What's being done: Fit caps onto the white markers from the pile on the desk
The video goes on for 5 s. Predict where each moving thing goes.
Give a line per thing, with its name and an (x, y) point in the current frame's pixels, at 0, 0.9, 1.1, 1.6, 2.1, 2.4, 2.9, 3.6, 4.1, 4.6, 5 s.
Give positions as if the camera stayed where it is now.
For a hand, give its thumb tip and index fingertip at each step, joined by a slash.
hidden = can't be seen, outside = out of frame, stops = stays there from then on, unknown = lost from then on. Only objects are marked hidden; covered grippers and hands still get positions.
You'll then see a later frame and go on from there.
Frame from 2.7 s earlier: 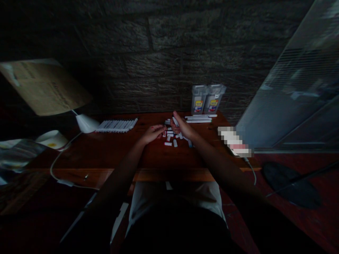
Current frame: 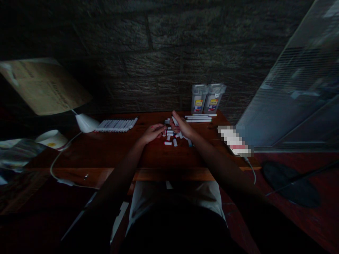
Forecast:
white marker: (175, 121) (175, 122) (176, 122) (180, 125) (178, 122) (176, 124) (173, 120) (175, 121) (175, 119) (189, 115) (191, 118)
right hand: (172, 110)/(173, 126) (172, 111)/(173, 126) (173, 110)/(174, 125) (181, 106)/(178, 120) (178, 104)/(179, 119) (177, 108)/(174, 121) (170, 120)/(171, 118) (172, 119)/(173, 119) (169, 121)/(171, 121) (186, 114)/(186, 114) (188, 117)/(187, 115)

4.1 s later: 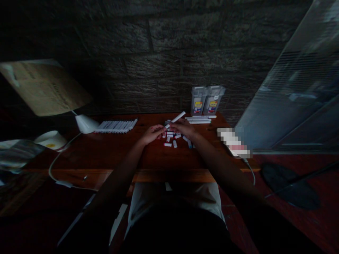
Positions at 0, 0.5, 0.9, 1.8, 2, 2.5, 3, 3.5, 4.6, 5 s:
white marker: (175, 121) (188, 116) (191, 120) (191, 120) (192, 120) (192, 120) (193, 126) stops
right hand: (169, 123)/(171, 122) (186, 115)/(186, 116) (188, 118)/(187, 117) (189, 116)/(189, 116) (190, 118)/(189, 117) (190, 118)/(189, 118) (180, 120)/(178, 121) (182, 120)/(180, 121) (181, 122)/(180, 122) (180, 123)/(179, 123)

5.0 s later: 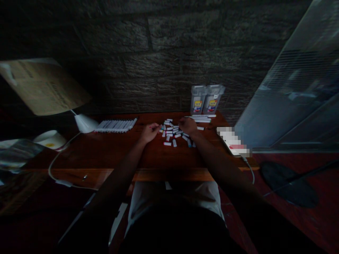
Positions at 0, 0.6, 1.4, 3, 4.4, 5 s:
white marker: (191, 126) (189, 128) (191, 126) (193, 123) (196, 123) (198, 123)

